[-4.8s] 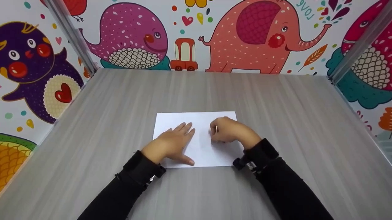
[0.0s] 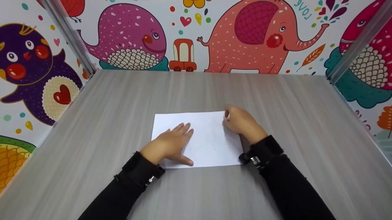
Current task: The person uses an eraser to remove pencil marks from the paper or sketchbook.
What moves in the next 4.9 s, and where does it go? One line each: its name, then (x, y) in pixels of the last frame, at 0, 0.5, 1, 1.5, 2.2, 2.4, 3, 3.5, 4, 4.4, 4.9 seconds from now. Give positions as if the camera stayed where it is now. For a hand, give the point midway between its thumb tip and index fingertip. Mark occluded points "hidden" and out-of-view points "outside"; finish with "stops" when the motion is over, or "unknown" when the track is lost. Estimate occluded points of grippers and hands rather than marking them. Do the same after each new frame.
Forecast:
small white eraser: hidden (215, 125) (214, 130) (213, 130) (214, 125) (216, 125) (218, 122) (220, 126) (217, 132) (224, 131) (225, 132)

